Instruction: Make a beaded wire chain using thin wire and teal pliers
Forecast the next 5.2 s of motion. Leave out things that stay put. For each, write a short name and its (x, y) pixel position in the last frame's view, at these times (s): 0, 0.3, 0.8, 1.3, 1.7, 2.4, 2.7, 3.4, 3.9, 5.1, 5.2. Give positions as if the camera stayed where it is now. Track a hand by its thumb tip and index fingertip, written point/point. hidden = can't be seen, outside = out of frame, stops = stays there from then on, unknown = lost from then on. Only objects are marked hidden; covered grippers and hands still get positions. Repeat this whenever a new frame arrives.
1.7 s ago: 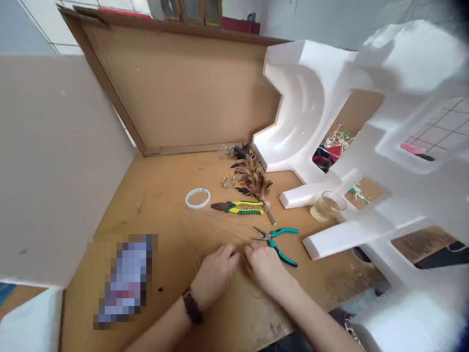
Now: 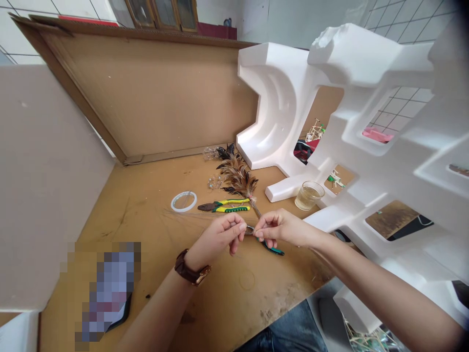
teal-handled needle-nose pliers: (270, 246) (270, 246) (270, 246) (270, 246) (260, 235) (264, 226) (272, 215) (265, 240) (263, 241) (275, 223) (275, 223)
thin wire piece: (250, 230) (249, 230) (249, 228) (246, 229) (243, 224) (233, 216) (228, 212) (240, 216) (241, 218) (238, 229) (239, 229)
left hand: (249, 223)/(243, 232) (245, 225)/(242, 231) (248, 226)/(247, 228) (246, 223)/(243, 226) (243, 221)/(240, 223) (232, 215)/(230, 218) (224, 212)/(224, 215) (238, 218)/(237, 221) (237, 219)/(236, 221) (236, 224)/(231, 227) (237, 224)/(232, 227)
right hand: (254, 235)/(255, 236) (255, 236)/(254, 236) (248, 233)/(250, 234) (248, 232)/(253, 240) (269, 252)/(261, 222) (271, 235)/(258, 234) (280, 234)/(268, 225) (279, 254)/(259, 253) (275, 255)/(257, 255) (282, 218)/(277, 209) (282, 218)/(278, 210)

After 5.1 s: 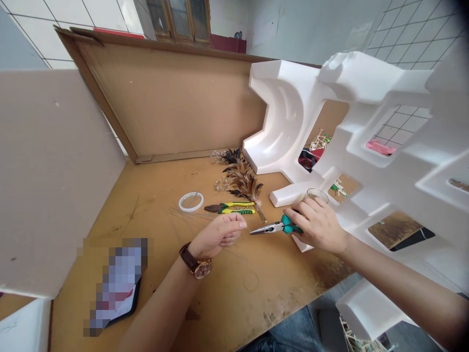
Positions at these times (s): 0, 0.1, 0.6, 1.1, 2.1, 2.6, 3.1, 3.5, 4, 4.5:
teal-handled needle-nose pliers: (282, 226) (282, 226) (284, 227) (290, 222) (273, 229) (273, 229) (274, 229) (276, 232) (264, 243) (254, 251)
thin wire piece: (248, 229) (248, 229) (252, 226) (248, 222) (243, 228) (244, 229) (244, 229) (245, 228) (222, 201) (228, 204)
left hand: (247, 224)/(241, 227) (247, 224)/(242, 227) (253, 222)/(249, 226) (247, 226)/(238, 234) (246, 220)/(236, 232) (247, 221)/(235, 233) (247, 221)/(235, 232) (244, 222)/(235, 235) (222, 202)/(220, 212) (230, 206)/(226, 216)
right hand: (289, 221)/(284, 213) (289, 221)/(285, 214) (298, 231)/(292, 226) (305, 227)/(297, 221) (288, 221)/(276, 214) (287, 221)/(277, 215) (287, 223)/(277, 216) (289, 235)/(283, 230) (273, 255)/(271, 245) (256, 264)/(255, 247)

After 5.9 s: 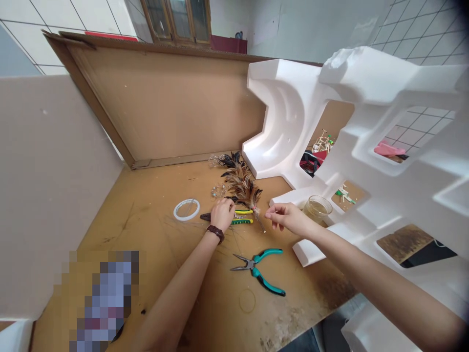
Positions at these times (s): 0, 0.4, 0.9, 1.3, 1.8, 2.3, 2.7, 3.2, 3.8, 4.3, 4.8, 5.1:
clear beaded wire strand: (222, 196) (249, 253) (253, 228) (253, 233) (259, 267) (258, 252) (260, 270) (260, 254) (255, 247) (255, 247) (256, 258) (256, 258)
thin wire piece: (265, 214) (259, 228) (274, 218) (273, 225) (266, 240) (263, 236) (265, 240) (277, 229) (269, 235) (263, 241) (266, 235) (260, 233)
left hand: (235, 206)/(236, 208) (258, 231)/(258, 234) (249, 229)/(254, 226) (248, 228)/(254, 227) (253, 239)/(254, 244) (247, 229)/(251, 233) (261, 242)/(262, 248) (249, 226)/(255, 229) (245, 224)/(249, 227) (246, 224)/(252, 226) (257, 237)/(260, 240) (257, 236)/(257, 240)
right hand: (264, 216)/(268, 219) (260, 237)/(261, 239) (281, 223)/(276, 228) (281, 231)/(276, 236) (277, 247)/(275, 249) (275, 242)/(266, 238) (273, 242)/(267, 241) (296, 223)/(290, 224) (285, 227)/(281, 213) (267, 247)/(261, 244) (268, 240)/(266, 236) (261, 235)/(261, 238)

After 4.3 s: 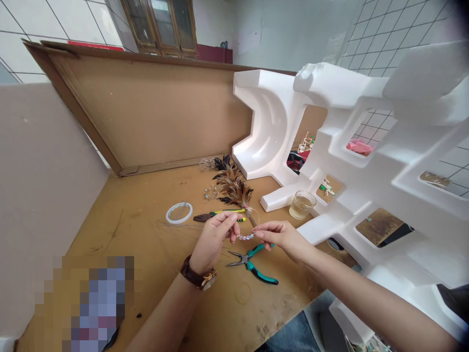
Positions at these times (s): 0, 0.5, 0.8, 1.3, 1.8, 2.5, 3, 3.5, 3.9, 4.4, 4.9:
teal-handled needle-nose pliers: (250, 260) (250, 260) (250, 260) (250, 260) (250, 260) (250, 260) (250, 260) (249, 261) (261, 246) (266, 212) (261, 214)
clear beaded wire strand: (246, 237) (248, 246) (248, 246) (249, 239) (251, 241) (257, 248) (243, 244) (233, 233) (225, 235) (227, 230) (224, 229)
thin wire piece: (254, 230) (256, 224) (250, 223) (251, 217) (253, 218) (257, 220) hidden hidden hidden hidden hidden
left hand: (237, 216)/(242, 218) (248, 227)/(251, 231) (247, 226)/(248, 230) (242, 220)/(248, 221) (242, 220)/(248, 222) (247, 225)/(253, 229) (234, 217)/(241, 221) (226, 211)/(233, 209) stops
right hand: (257, 234)/(252, 234) (258, 228)/(256, 226) (251, 224)/(252, 228) (255, 221)/(254, 227) (274, 218)/(259, 212) (264, 216)/(266, 223) (252, 237)/(248, 231) (262, 281)/(251, 250) (274, 260)/(270, 248) (285, 219)/(282, 210) (277, 219)/(274, 210)

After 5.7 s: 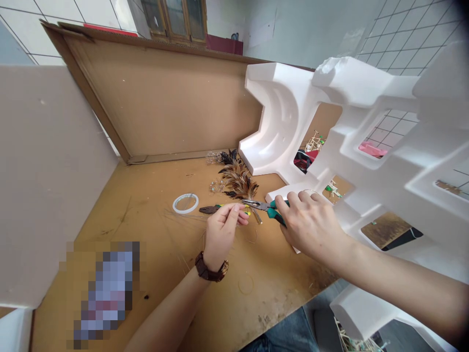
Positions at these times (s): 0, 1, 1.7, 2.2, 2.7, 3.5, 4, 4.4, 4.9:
teal-handled needle-nose pliers: (270, 208) (273, 207) (272, 223) (253, 260) (255, 263) stops
clear beaded wire strand: (237, 221) (239, 222) (228, 215) (229, 215) (239, 214) (243, 222) (246, 228) (245, 227) (253, 227)
thin wire piece: hidden hidden hidden hidden (247, 230) (257, 195) (253, 195) (249, 199) (250, 200)
left hand: (239, 206)/(244, 208) (235, 205)/(242, 206) (219, 196)/(225, 199) (220, 197)/(227, 199) (223, 198)/(226, 198) (233, 202)/(238, 207) (239, 206)/(245, 212) (241, 206)/(245, 213) (246, 210)/(250, 209)
right hand: (287, 213)/(283, 206) (288, 213)/(283, 204) (277, 233)/(281, 225) (254, 273)/(252, 252) (251, 238)/(252, 241) (260, 197)/(261, 199) (256, 196)/(257, 201) (254, 199)/(252, 202) (256, 199)/(253, 204)

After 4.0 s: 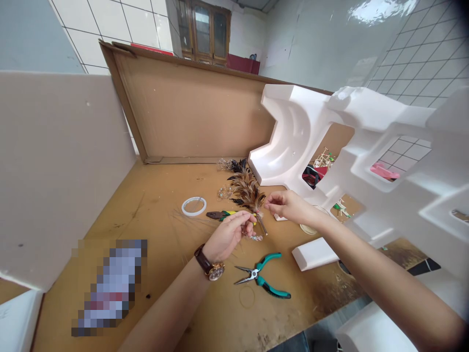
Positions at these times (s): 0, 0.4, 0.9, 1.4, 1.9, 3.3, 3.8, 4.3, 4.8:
thin wire piece: (264, 205) (259, 208) (261, 210) (257, 210) (256, 213) (257, 218) (258, 216) stops
left hand: (250, 215)/(255, 221) (252, 215)/(255, 222) (256, 219)/(260, 219) (255, 217)/(255, 222) (247, 212)/(247, 218) (247, 212)/(249, 215) (248, 212)/(249, 216) (241, 208)/(243, 211) (242, 209)/(244, 212)
right hand: (267, 207)/(267, 211) (265, 209)/(262, 212) (267, 210)/(263, 214) (260, 213)/(259, 212) (264, 209)/(255, 225) (266, 221)/(259, 222) (264, 222)/(260, 222) (256, 237)/(254, 234) (260, 231)/(259, 233)

